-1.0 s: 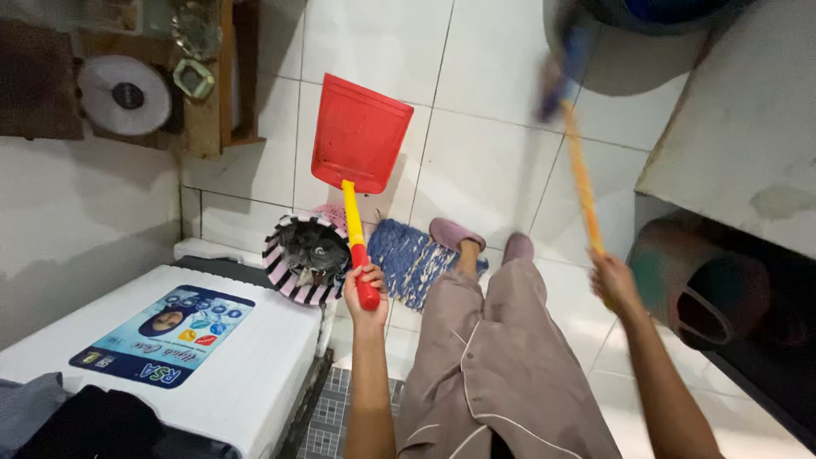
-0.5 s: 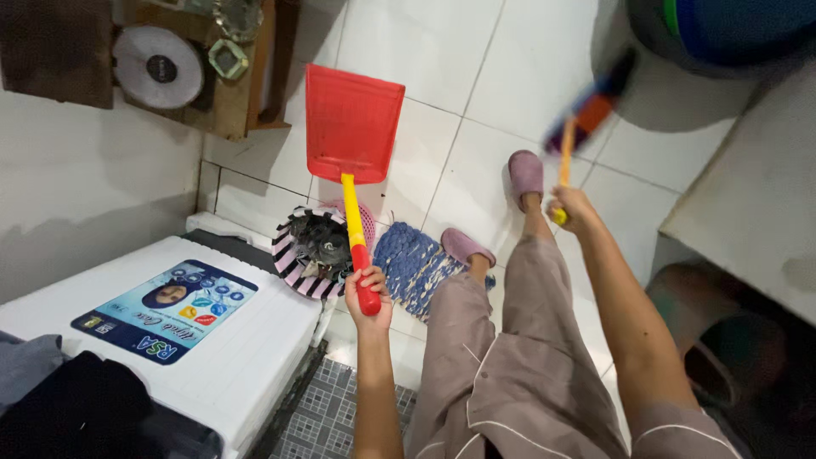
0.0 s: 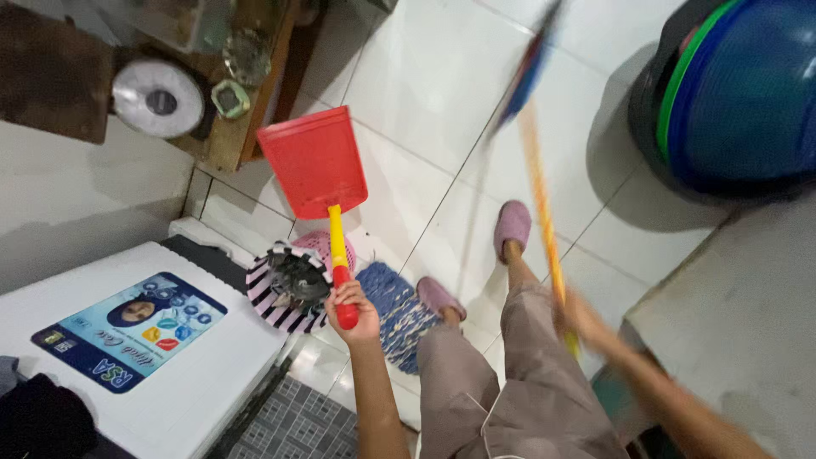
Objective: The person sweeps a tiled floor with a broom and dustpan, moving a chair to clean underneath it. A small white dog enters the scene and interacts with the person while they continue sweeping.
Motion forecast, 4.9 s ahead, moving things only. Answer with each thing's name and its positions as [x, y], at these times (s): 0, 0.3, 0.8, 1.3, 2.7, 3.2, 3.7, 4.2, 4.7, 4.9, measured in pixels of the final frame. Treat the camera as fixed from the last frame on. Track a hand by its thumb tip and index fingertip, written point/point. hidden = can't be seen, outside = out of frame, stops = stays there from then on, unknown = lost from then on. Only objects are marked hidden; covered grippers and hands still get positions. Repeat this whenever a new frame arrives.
red dustpan with yellow handle: [329, 195] [327, 180] [367, 186] [359, 171] [491, 51] [471, 61] [476, 35] outside outside outside
broom with orange-yellow handle: [534, 172] [441, 264] outside [476, 76] outside outside outside outside outside outside
left hand: [331, 294]/[341, 279] [339, 272]/[346, 260] [361, 254]/[374, 233] [352, 210]/[365, 193] [506, 52]/[529, 38] [492, 54]/[508, 47] [493, 18]/[513, 10] outside outside outside
right hand: [564, 287]/[553, 305] [539, 301]/[537, 300] [697, 82]/[705, 62] [569, 117]/[562, 112] outside outside outside outside outside outside

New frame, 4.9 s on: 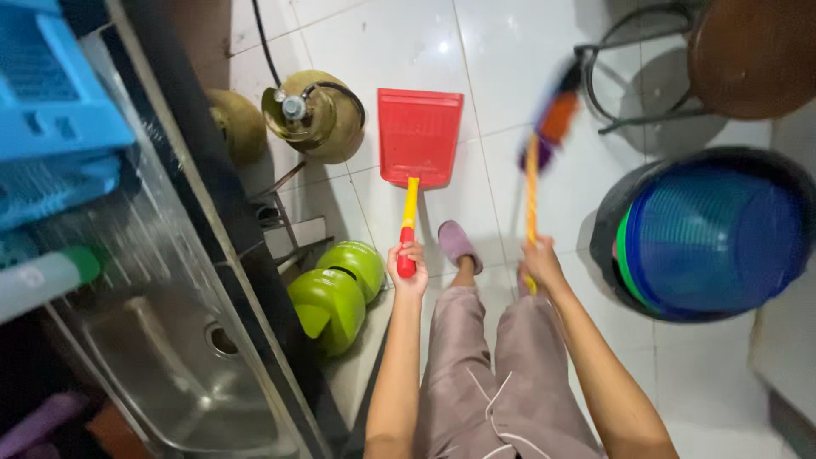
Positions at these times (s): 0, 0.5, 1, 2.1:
broom with orange-yellow handle: [532, 172] [556, 167] [612, 121] outside
round brown stool with metal legs: [746, 57] [746, 57] [746, 57] [639, 22]
left hand: [397, 245]/[411, 236] [380, 226]/[400, 216] [439, 197]/[449, 189] [556, 55]/[538, 48]
right hand: [517, 238]/[526, 231] [537, 263]/[549, 252] [714, 249]/[707, 231] outside

